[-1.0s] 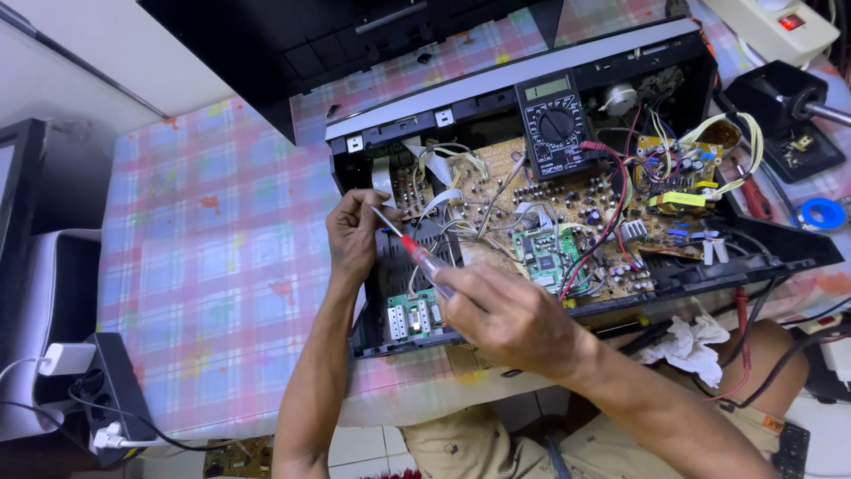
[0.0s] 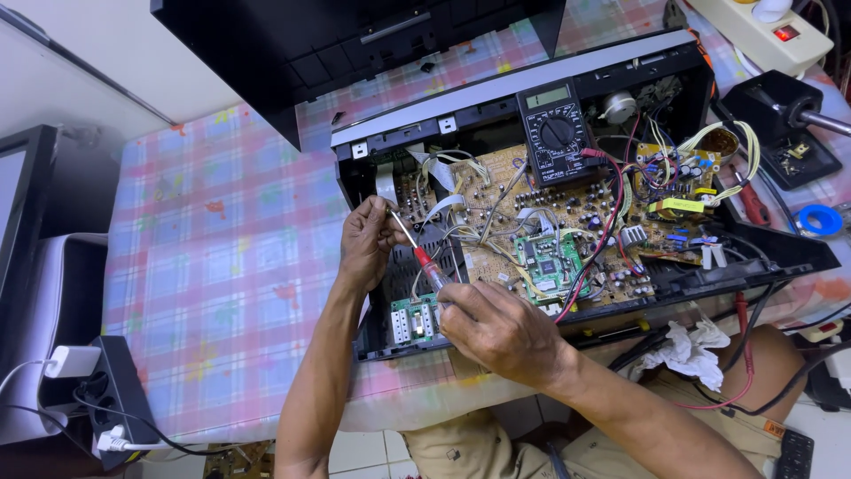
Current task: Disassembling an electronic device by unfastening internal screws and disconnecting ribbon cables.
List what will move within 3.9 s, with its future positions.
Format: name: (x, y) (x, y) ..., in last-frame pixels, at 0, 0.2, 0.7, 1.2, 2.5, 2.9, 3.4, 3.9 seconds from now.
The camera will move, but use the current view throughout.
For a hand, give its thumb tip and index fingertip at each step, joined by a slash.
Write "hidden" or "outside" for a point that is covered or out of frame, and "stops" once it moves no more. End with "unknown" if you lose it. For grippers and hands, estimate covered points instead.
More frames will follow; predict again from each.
screwdriver with red and clear handle: (427, 263) (427, 263) (430, 263) (420, 266) (447, 243) (436, 234) (431, 231) (455, 235)
left hand: (378, 202)/(394, 209) (380, 203)/(395, 209) (384, 203)/(399, 209) (387, 201)/(402, 210) (433, 240)/(441, 226) (429, 250)/(448, 238) (427, 247)/(443, 239) (435, 245)/(435, 229)
right hand: (442, 316)/(451, 323) (442, 319)/(448, 321) (442, 322)/(446, 320) (428, 337)/(421, 304) (467, 329)/(430, 293) (443, 304)/(424, 276) (433, 298)/(419, 275) (472, 324)/(445, 292)

